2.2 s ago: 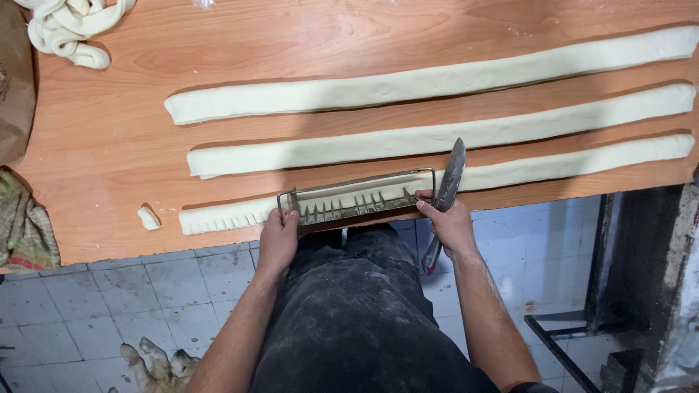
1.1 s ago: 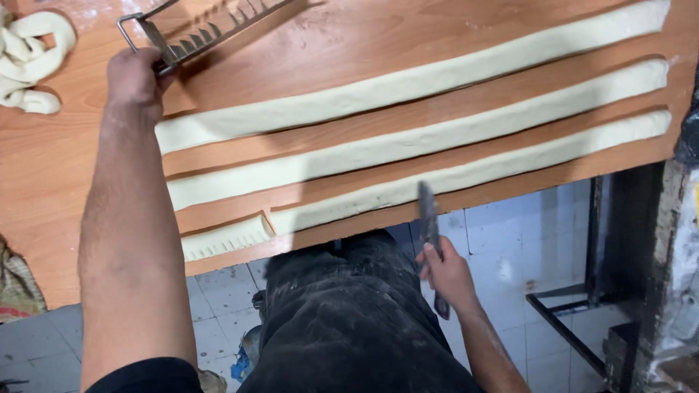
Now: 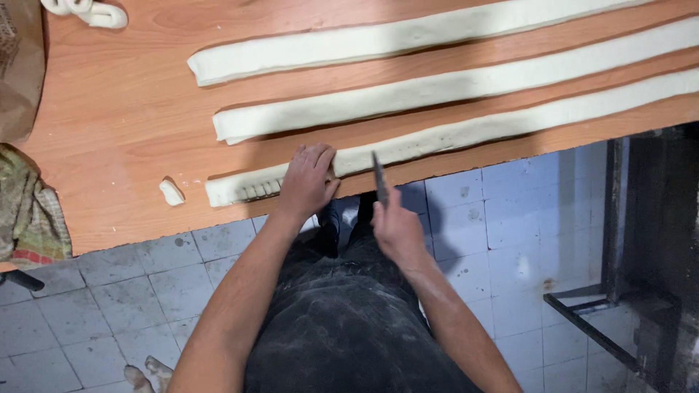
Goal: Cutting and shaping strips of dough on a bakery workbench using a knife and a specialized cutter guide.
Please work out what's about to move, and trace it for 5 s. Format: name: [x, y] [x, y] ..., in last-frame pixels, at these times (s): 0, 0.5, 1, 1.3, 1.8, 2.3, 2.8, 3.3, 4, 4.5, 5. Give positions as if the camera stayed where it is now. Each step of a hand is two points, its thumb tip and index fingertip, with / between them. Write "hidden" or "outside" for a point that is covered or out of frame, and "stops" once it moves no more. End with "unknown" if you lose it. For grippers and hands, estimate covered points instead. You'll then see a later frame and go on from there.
dark-handled knife: [383, 199] [356, 201] [352, 199] [351, 196] [356, 212] [357, 192] [366, 199] [359, 188] [365, 189] stops
left hand: [337, 184]/[331, 149] [333, 181]/[328, 148] [335, 178]/[330, 147] [334, 176]/[330, 145] [334, 173]/[332, 143] [339, 171]/[335, 139] [341, 171]/[336, 137] [347, 169]/[341, 136] [349, 167]/[347, 137] [352, 170]/[347, 135] [352, 165]/[350, 134]
right hand: [377, 201]/[386, 187] [354, 211]/[363, 207] [351, 211]/[360, 208] [352, 213]/[361, 206] [360, 223]/[368, 213] [357, 207]/[367, 201] [364, 215]/[374, 208] [362, 203]/[371, 198] [367, 202]/[376, 191] [369, 204]/[381, 195] [370, 194]/[379, 187]

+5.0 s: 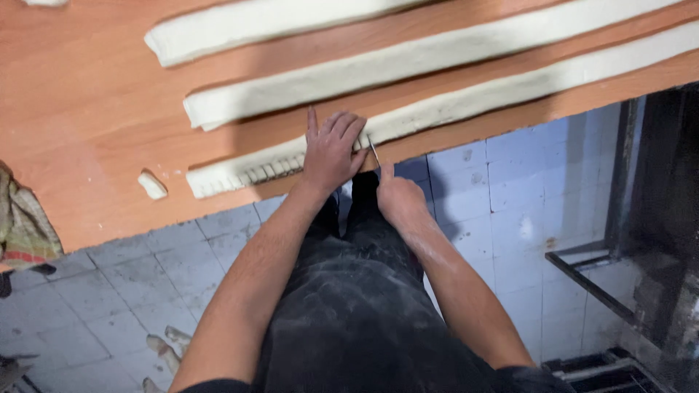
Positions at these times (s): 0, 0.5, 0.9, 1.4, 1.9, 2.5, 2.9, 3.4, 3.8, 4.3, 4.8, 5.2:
dark-handled knife: [381, 169] [389, 169] [395, 179] [399, 187] [392, 166] [396, 167] [406, 175] [409, 179] [406, 163] [422, 176] [410, 166] [420, 171]
left hand: [365, 150]/[362, 117] [369, 153]/[361, 115] [369, 151]/[362, 117] [373, 150]/[368, 116] [377, 150]/[368, 115] [379, 149]/[372, 113] [381, 149]/[376, 114] [385, 147]/[381, 111] [390, 147]/[386, 111] [392, 149]/[390, 110] [396, 144]/[394, 108] [396, 146]/[395, 108]
right hand: [384, 179]/[392, 170] [390, 184]/[400, 172] [394, 192]/[406, 183] [402, 188]/[407, 195] [397, 179]/[405, 166] [399, 180]/[407, 164] [406, 187]/[415, 186] [411, 193]/[420, 185] [408, 178]/[418, 169] [420, 191]/[432, 185] [411, 180]/[422, 166] [420, 186]/[431, 181]

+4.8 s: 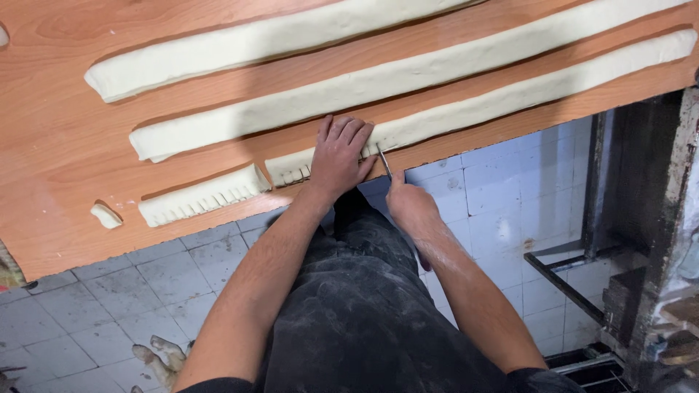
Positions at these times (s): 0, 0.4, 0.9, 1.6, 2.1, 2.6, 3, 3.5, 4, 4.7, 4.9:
dark-handled knife: [391, 177] [400, 182] [405, 190] [415, 183] [420, 160] [424, 181] [450, 222] [484, 204] [523, 132] outside outside
left hand: [374, 157]/[370, 123] [374, 159]/[371, 122] [381, 155]/[382, 119] [397, 149]/[398, 115] [403, 148]/[401, 115] [406, 151]/[403, 115] [406, 155]/[404, 115] [417, 155]/[409, 116] [362, 188]/[336, 159] outside outside
right hand: [391, 190]/[403, 176] [400, 198]/[412, 191] [405, 200]/[417, 188] [422, 192]/[429, 184] [418, 169]/[431, 168] [425, 196]/[437, 189] [447, 225]/[457, 227] [480, 210]/[489, 210] [513, 129]/[512, 136] outside outside

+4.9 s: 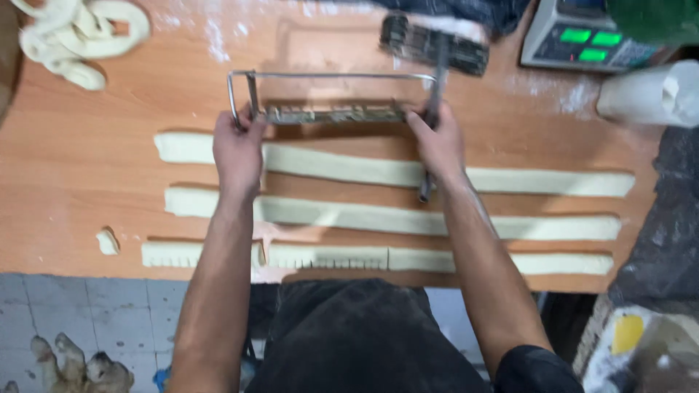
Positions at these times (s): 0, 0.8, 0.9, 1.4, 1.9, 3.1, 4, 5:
metal toothed cutter guide: [333, 103] [434, 264] [434, 265] [425, 259] [419, 257] [418, 253] [411, 152] [308, 46]
dark-handled knife: [433, 115] [512, 292] [512, 293] [510, 286] [510, 287] [509, 288] [559, 206] [485, 301]
left hand: [260, 118]/[250, 125] [380, 282]/[372, 284] [381, 283]/[373, 284] [377, 283]/[367, 283] [374, 281]/[365, 281] [379, 281]/[372, 282] [350, 186]/[359, 193] [387, 210]/[380, 195]
right hand: [411, 113]/[418, 114] [493, 288]/[499, 280] [494, 288]/[501, 280] [491, 285]/[497, 274] [491, 285]/[496, 274] [491, 284]/[498, 277] [536, 205]/[536, 191] [480, 309]/[486, 310]

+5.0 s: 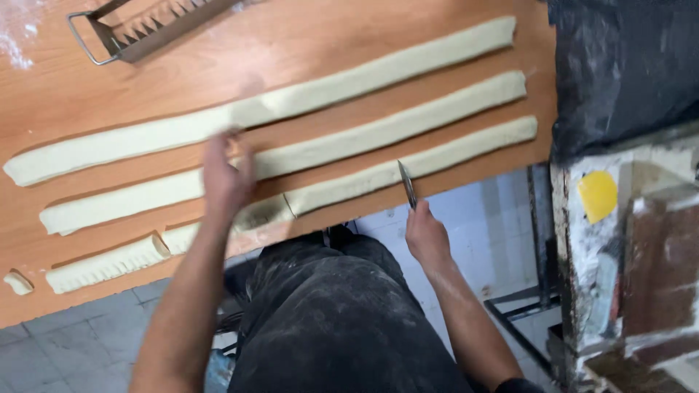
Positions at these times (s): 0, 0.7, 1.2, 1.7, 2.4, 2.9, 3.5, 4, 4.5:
dark-handled knife: [414, 204] [411, 186] [417, 209] [320, 228] [314, 236] [314, 221] [320, 214] [323, 216] [327, 215]
left hand: [248, 144]/[237, 131] [310, 214]/[302, 184] [307, 216]/[297, 185] [290, 210]/[282, 186] [284, 210]/[276, 185] [288, 208]/[280, 182] [290, 207]/[282, 178] stops
right hand: [410, 213]/[419, 213] [418, 200]/[423, 192] [412, 213]/[421, 210] [321, 247]/[330, 236] [316, 258]/[324, 245] [317, 243]/[327, 229] [324, 238]/[333, 226] [325, 240]/[335, 226] [329, 229]/[339, 220]

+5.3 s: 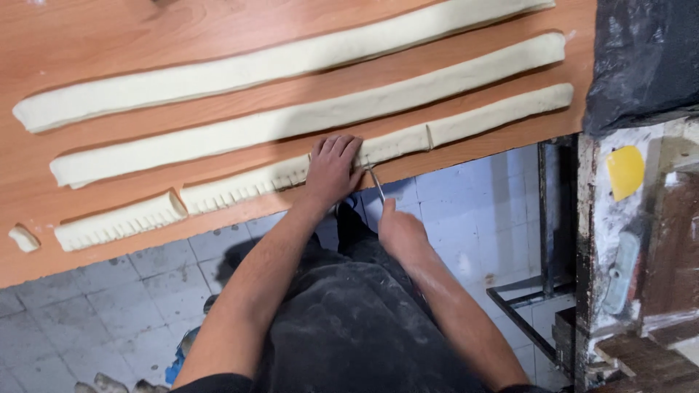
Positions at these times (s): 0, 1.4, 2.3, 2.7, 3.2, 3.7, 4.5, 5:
dark-handled knife: [383, 200] [391, 180] [410, 187] [406, 183] [415, 181] [414, 199] [446, 171] [449, 200]
left hand: [361, 171]/[359, 138] [377, 168]/[373, 132] [385, 165]/[383, 132] [392, 163]/[397, 134] [397, 164]/[403, 136] [398, 162]/[405, 134] [423, 158]/[411, 138] [426, 160]/[418, 142]
right hand: [387, 208]/[395, 203] [398, 199]/[403, 183] [412, 213]/[420, 192] [413, 202]/[418, 181] [420, 202]/[427, 182] [423, 222]/[425, 204] [448, 190]/[456, 180] [462, 215]/[458, 204]

